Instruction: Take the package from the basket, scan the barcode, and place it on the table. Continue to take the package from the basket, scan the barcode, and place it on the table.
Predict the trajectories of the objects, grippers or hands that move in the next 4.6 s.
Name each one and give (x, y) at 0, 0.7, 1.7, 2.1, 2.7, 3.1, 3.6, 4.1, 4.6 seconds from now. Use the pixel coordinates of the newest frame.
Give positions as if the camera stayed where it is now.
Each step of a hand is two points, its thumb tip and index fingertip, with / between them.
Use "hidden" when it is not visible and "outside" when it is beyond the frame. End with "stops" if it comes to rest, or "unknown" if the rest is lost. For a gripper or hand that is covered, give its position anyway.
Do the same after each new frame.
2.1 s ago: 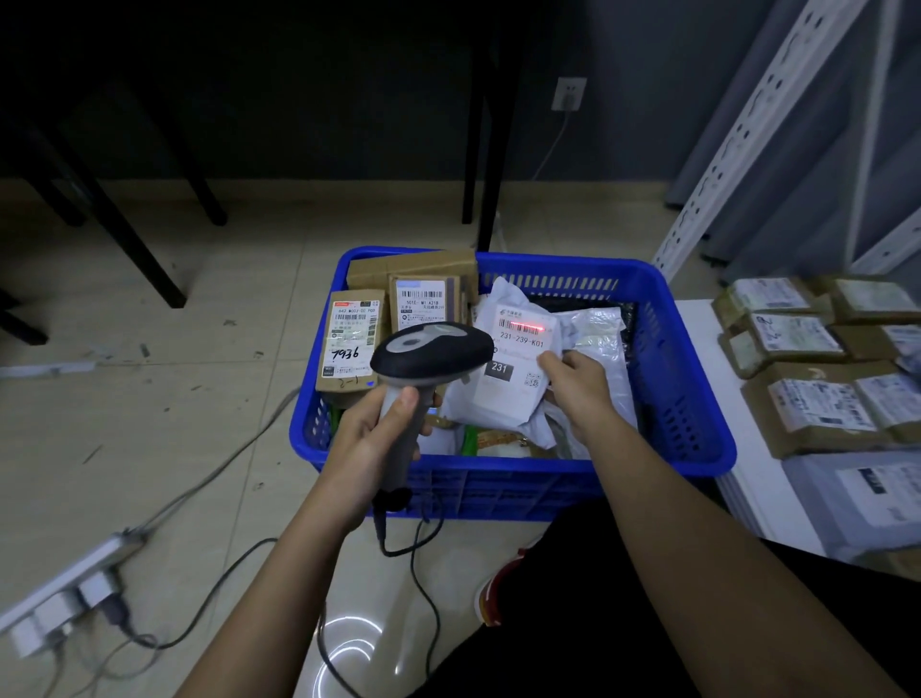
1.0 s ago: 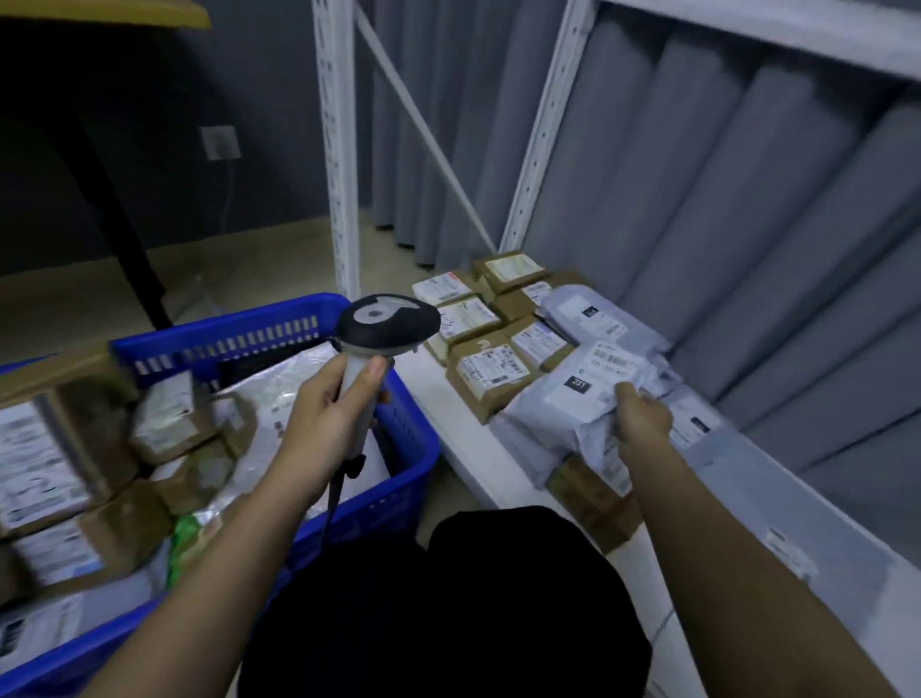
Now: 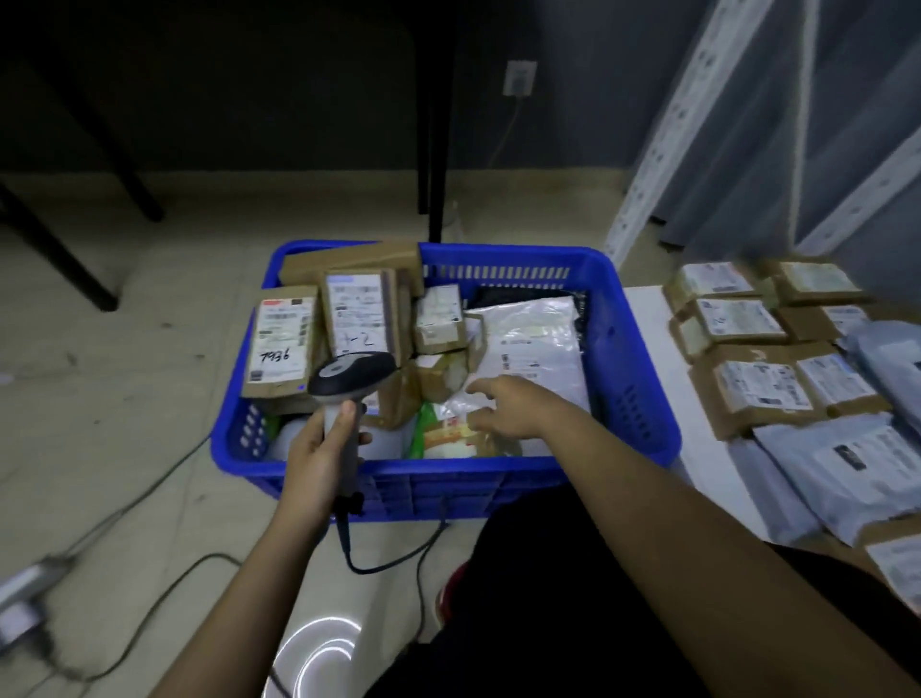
handheld barcode scanner: (350, 386) (360, 398) (374, 395) (325, 386) (316, 398) (308, 381) (323, 358) (360, 350) (360, 347)
small yellow-taped cardboard box: (458, 439) (454, 428) (470, 376) (419, 424) (391, 409) (388, 370) (432, 341) (456, 344) (456, 343)
left hand: (348, 398)/(360, 394) (358, 415)/(371, 426) (374, 411)/(388, 420) (329, 393)/(341, 388) (316, 401)/(330, 398) (307, 397)/(326, 381) (324, 379)/(347, 366) (348, 372)/(373, 366) (342, 368)/(376, 371)
right hand: (467, 415)/(463, 386) (478, 428)/(476, 391) (488, 364)/(508, 360) (426, 386)/(444, 380) (417, 439)/(418, 353) (424, 345)/(457, 325) (452, 366)/(480, 314) (474, 369)/(505, 320) (473, 370)/(503, 319)

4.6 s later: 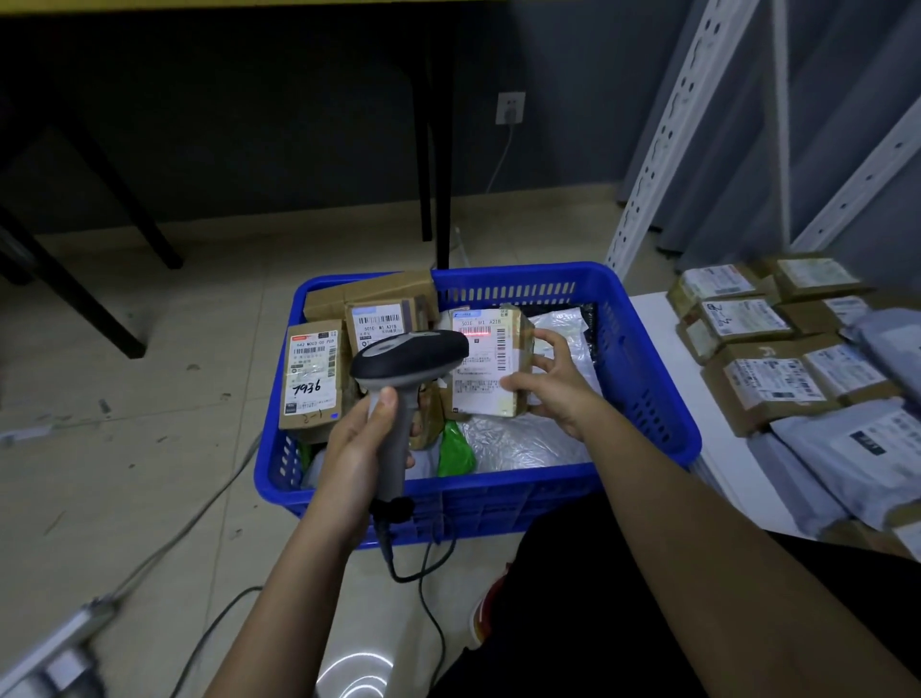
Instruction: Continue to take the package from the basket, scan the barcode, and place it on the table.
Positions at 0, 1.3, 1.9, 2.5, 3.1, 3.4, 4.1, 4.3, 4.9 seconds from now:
handheld barcode scanner: (406, 371) outside outside (705, 259) (306, 385) (309, 413) stops
small yellow-taped cardboard box: (486, 361) outside outside outside stops
cardboard box marked 1-2: (383, 322) (383, 322) (383, 322) (383, 322) (383, 322) (381, 344) (376, 354) (370, 353) (358, 358)
left hand: (392, 392)/(420, 393) outside outside (703, 280)/(711, 292) (306, 387)/(318, 394) (307, 424)/(327, 439) (306, 428)/(327, 446) (307, 427)/(328, 443) (310, 421)/(327, 434)
right hand: (501, 385)/(525, 335) outside outside (745, 375)/(753, 362) (404, 388)/(409, 377) (401, 375)/(412, 338) (386, 351)/(399, 306) (391, 370)/(389, 302) (380, 380)/(386, 324)

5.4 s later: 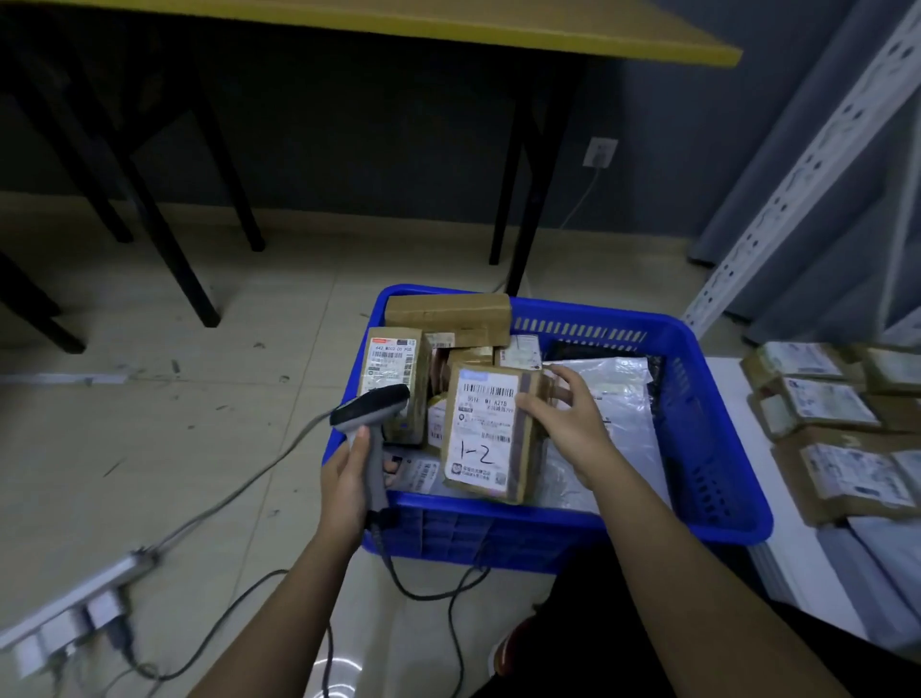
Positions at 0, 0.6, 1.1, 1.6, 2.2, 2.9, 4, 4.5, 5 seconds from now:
handheld barcode scanner: (368, 416) (425, 436) (446, 434) (447, 430) (822, 367) outside outside (790, 307) (428, 396)
cardboard box marked 1-2: (491, 432) (511, 442) (516, 437) (515, 433) (893, 411) outside outside outside hidden
left hand: (368, 428)/(386, 447) (416, 451)/(430, 472) (431, 456)/(445, 473) (436, 452)/(449, 469) (818, 402)/(814, 396) outside outside (770, 338)/(776, 371) (430, 404)/(441, 407)
right hand: (519, 393)/(545, 366) (540, 412)/(555, 392) (548, 410)/(565, 388) (553, 406)/(569, 386) outside outside outside (799, 457)/(802, 431) (543, 427)/(539, 422)

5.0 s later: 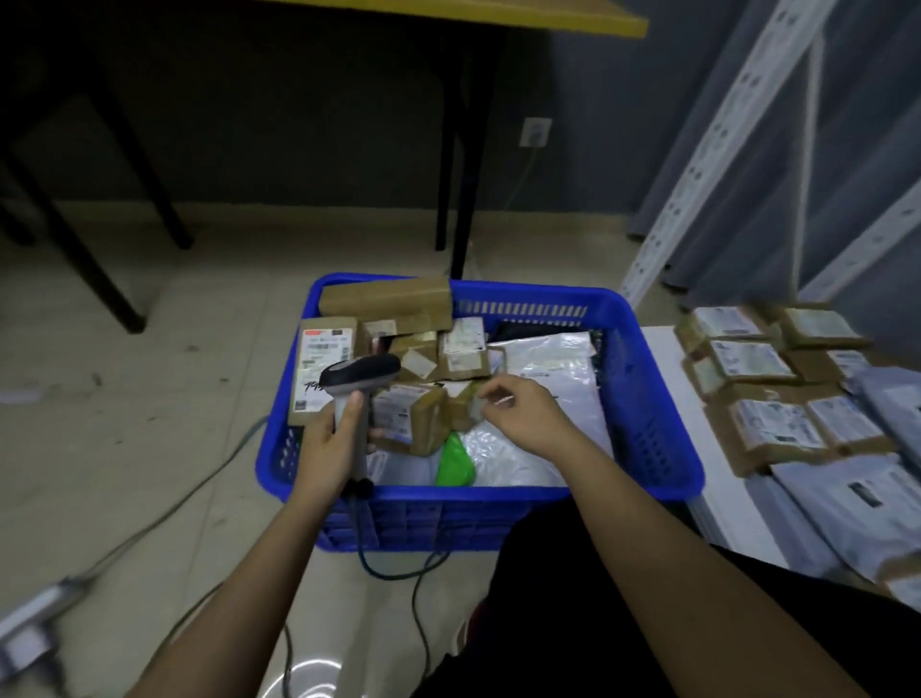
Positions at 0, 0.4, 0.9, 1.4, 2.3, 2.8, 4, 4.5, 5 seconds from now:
handheld barcode scanner: (357, 384) (333, 401) (331, 401) (352, 410) (367, 419) (372, 451) (392, 441) (802, 365) outside
small cardboard box with blue-striped label: (407, 417) (407, 412) (405, 414) (424, 409) (441, 452) (452, 450) (485, 410) (902, 445) outside
left hand: (359, 392)/(372, 394) (328, 406)/(345, 420) (330, 409)/(343, 417) (349, 421)/(362, 431) (365, 428)/(378, 433) (358, 467)/(377, 478) (381, 453)/(404, 465) (783, 394)/(791, 389) outside
right hand: (479, 405)/(476, 400) (426, 438)/(440, 393) (416, 430)/(430, 404) (426, 402)/(440, 377) (477, 447)/(472, 415) (477, 441)/(481, 415) (511, 410)/(517, 381) outside outside

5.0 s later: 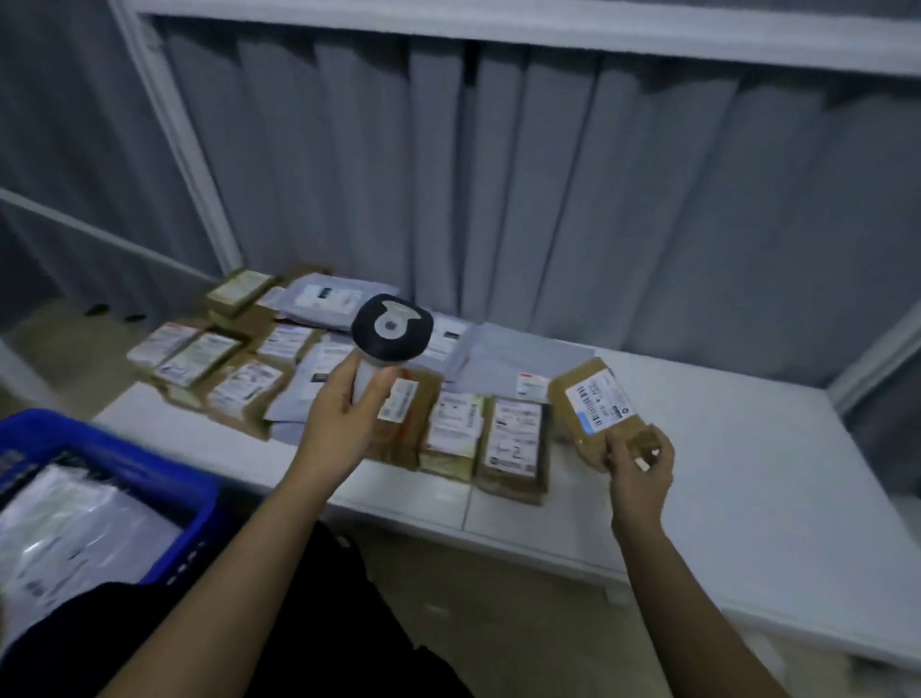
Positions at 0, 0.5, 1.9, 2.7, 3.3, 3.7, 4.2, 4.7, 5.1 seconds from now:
handheld barcode scanner: (389, 338) (438, 366) outside outside outside outside outside outside outside
small cardboard box with blue-striped label: (602, 413) (582, 464) hidden hidden hidden hidden hidden hidden hidden
left hand: (390, 367)/(393, 348) (437, 384)/(431, 369) outside outside outside outside outside outside outside
right hand: (613, 438)/(644, 426) (598, 482)/(615, 484) outside outside outside outside outside outside outside

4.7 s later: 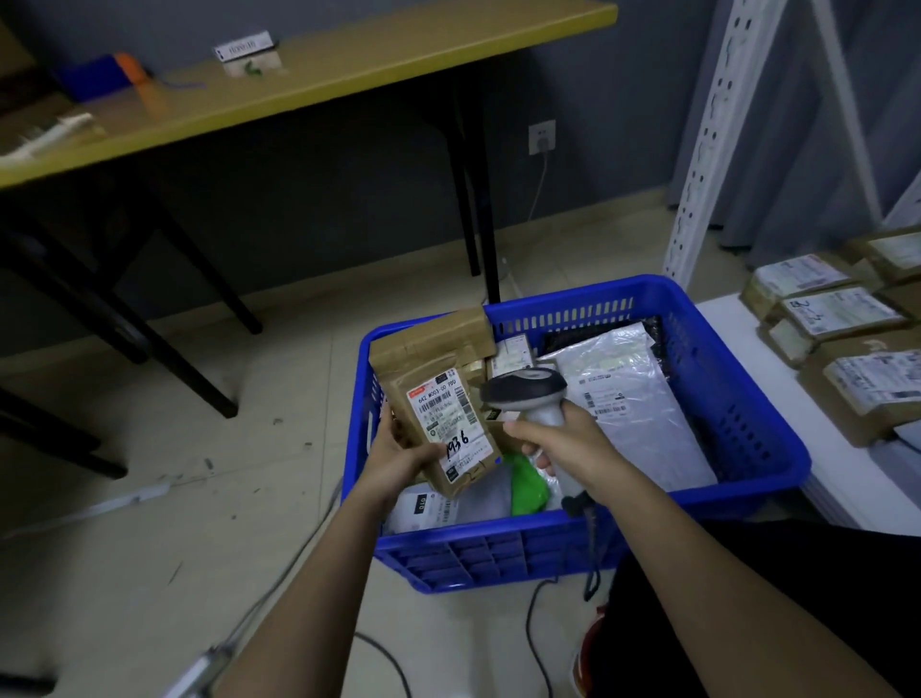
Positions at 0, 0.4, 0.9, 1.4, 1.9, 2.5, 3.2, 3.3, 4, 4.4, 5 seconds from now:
handheld barcode scanner: (528, 399) (534, 399) (554, 388) outside outside outside outside outside (624, 337) (618, 349) (615, 344)
cardboard box marked 7936: (443, 425) (437, 417) (453, 406) (759, 308) outside outside outside outside hidden hidden hidden
small narrow box with white label: (509, 355) (509, 355) (509, 355) (509, 355) (509, 355) (509, 355) (509, 355) (509, 355) (509, 355) (520, 356) (536, 355)
left hand: (449, 453)/(421, 402) (439, 442)/(414, 396) (453, 428)/(421, 377) (741, 347)/(668, 273) outside outside outside outside (532, 389)/(529, 385) (526, 390)/(505, 370) (558, 388)/(511, 366)
right hand: (505, 424)/(515, 422) (510, 435)/(530, 444) (528, 415)/(542, 426) outside outside outside outside outside (602, 359)/(614, 360) (595, 366)/(605, 375) (594, 357)/(601, 367)

